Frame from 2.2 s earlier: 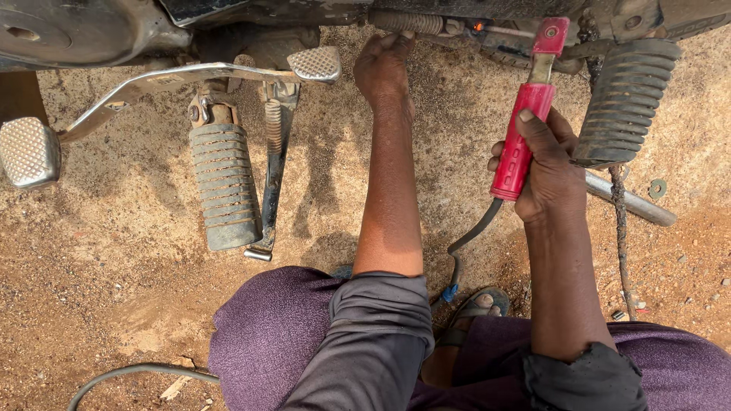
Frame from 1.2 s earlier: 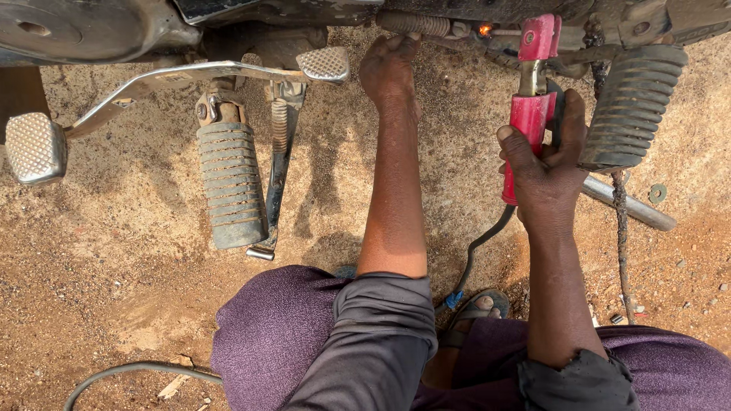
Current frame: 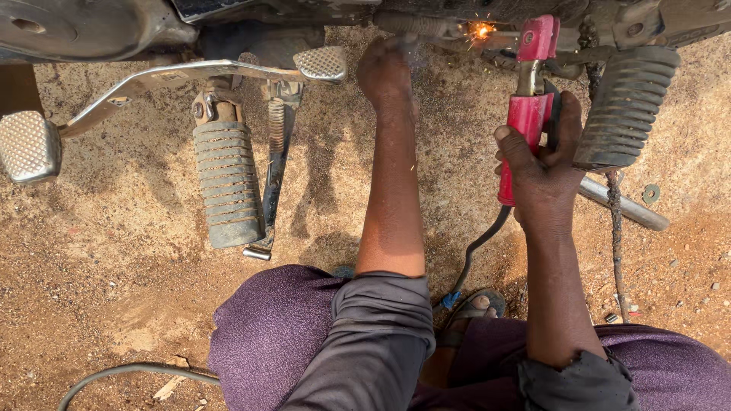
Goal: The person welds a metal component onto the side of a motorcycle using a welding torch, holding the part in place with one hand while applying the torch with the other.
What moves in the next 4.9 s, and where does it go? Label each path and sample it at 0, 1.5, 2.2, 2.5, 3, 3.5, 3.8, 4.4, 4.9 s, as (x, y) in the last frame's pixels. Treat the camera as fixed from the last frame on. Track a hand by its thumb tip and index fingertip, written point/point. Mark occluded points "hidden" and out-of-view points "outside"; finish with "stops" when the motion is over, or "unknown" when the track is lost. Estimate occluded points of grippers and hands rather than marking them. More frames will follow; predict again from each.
right hand: (503, 135)/(569, 96) (510, 129)/(561, 93) (496, 129)/(573, 87) (498, 134)/(565, 92) (512, 130)/(554, 94) (507, 135)/(567, 90) (499, 136)/(570, 91) stops

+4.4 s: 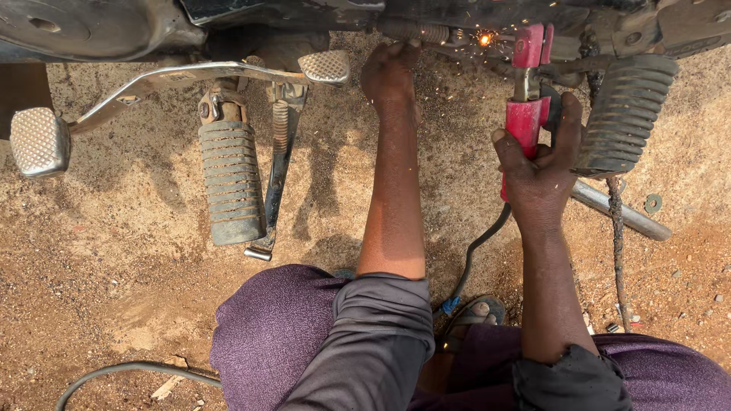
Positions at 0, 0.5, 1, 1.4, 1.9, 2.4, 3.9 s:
red welding electrode holder: (523, 115) (521, 117) (525, 118) (520, 121) (515, 118) (521, 122) (508, 115)
right hand: (500, 134)/(573, 97) (498, 137)/(569, 95) (497, 141)/(570, 105) (499, 136)/(566, 103) (492, 134)/(559, 97) (495, 137)/(564, 104) (490, 134)/(558, 98)

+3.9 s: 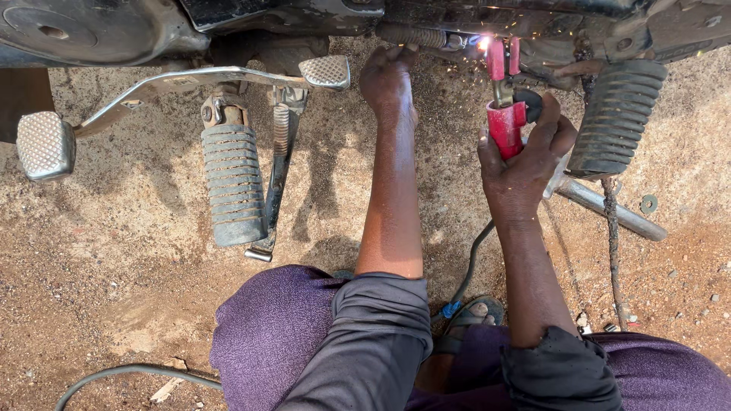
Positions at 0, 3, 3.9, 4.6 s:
red welding electrode holder: (504, 118) (492, 158) (517, 178) (402, 83)
right hand: (487, 136)/(552, 100) (491, 182)/(509, 133) (539, 185)/(511, 143) (425, 116)/(438, 27)

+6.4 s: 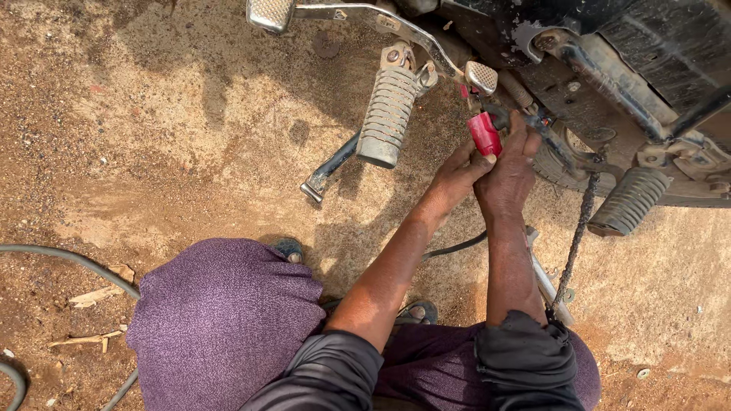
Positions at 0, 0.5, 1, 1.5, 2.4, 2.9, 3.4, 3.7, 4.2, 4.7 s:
left hand: (492, 155)/(491, 141) (495, 156)/(478, 133) (496, 149)/(479, 123) (502, 157)/(481, 128) (502, 158)/(486, 128) (503, 161)/(488, 134) (505, 161)/(485, 136) (507, 160)/(484, 137) (506, 160)/(493, 136) (508, 162)/(482, 132)
right hand: (482, 147)/(519, 112) (479, 144)/(500, 115) (485, 144)/(507, 113) (485, 141)/(509, 113) (482, 139)/(509, 116) (484, 136)/(507, 112) (487, 138)/(510, 112) (489, 137)/(518, 110) (489, 137)/(514, 114) (489, 139)/(513, 108)

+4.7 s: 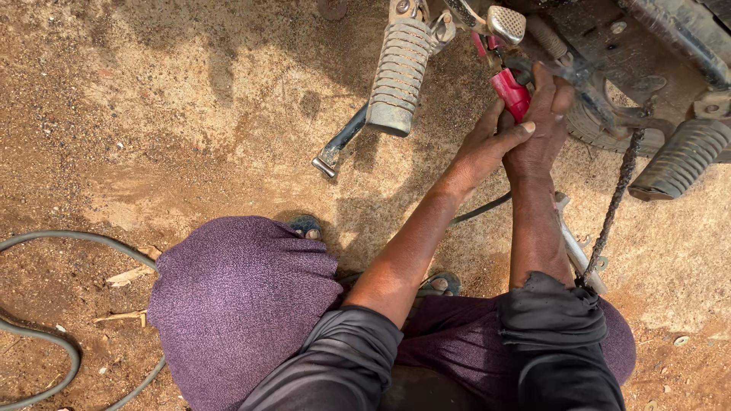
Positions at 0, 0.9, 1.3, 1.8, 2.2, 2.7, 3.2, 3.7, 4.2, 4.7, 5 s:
red welding electrode holder: (508, 88) (509, 88) (510, 87) (509, 89) (511, 89) (479, 95) (562, 181) (496, 98) (495, 96) (493, 94) (500, 90)
left hand: (532, 127)/(504, 97) (531, 127)/(508, 100) (532, 128)/(510, 99) (528, 127)/(504, 102) (529, 125)/(509, 101) (445, 116)/(447, 111) (488, 144)/(487, 153) (497, 118)/(493, 102) (499, 119)/(479, 100) (505, 126)/(476, 102) (506, 129)/(477, 103)
right hand: (512, 104)/(539, 68) (510, 109)/(543, 68) (512, 107)/(545, 67) (511, 104)/(546, 69) (510, 111)/(547, 70) (466, 124)/(519, 93) (548, 200)/(598, 179) (495, 115)/(530, 82) (494, 107)/(524, 78) (492, 112)/(515, 79) (499, 109)/(522, 77)

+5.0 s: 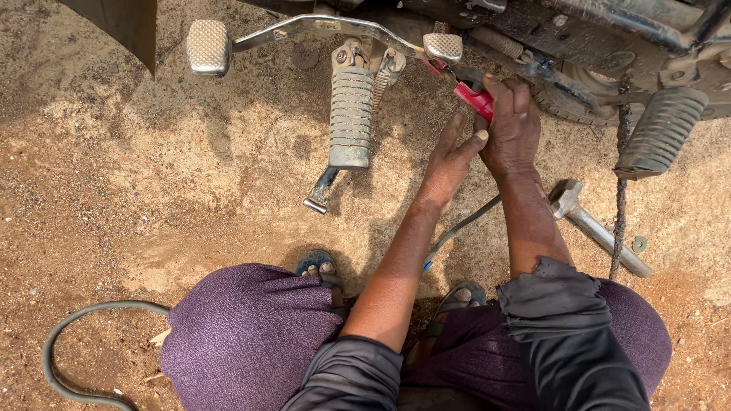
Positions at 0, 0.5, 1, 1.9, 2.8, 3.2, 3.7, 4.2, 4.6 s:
left hand: (484, 134)/(457, 113) (489, 134)/(460, 113) (493, 137)/(468, 108) (494, 138)/(470, 108) (500, 136)/(472, 104) stops
right hand: (479, 115)/(488, 81) (482, 114)/(499, 78) (479, 120)/(502, 80) (479, 118)/(496, 80) (487, 116)/(508, 78) (486, 116)/(507, 76) (486, 114)/(507, 76) (485, 115)/(512, 71) (484, 113)/(498, 81)

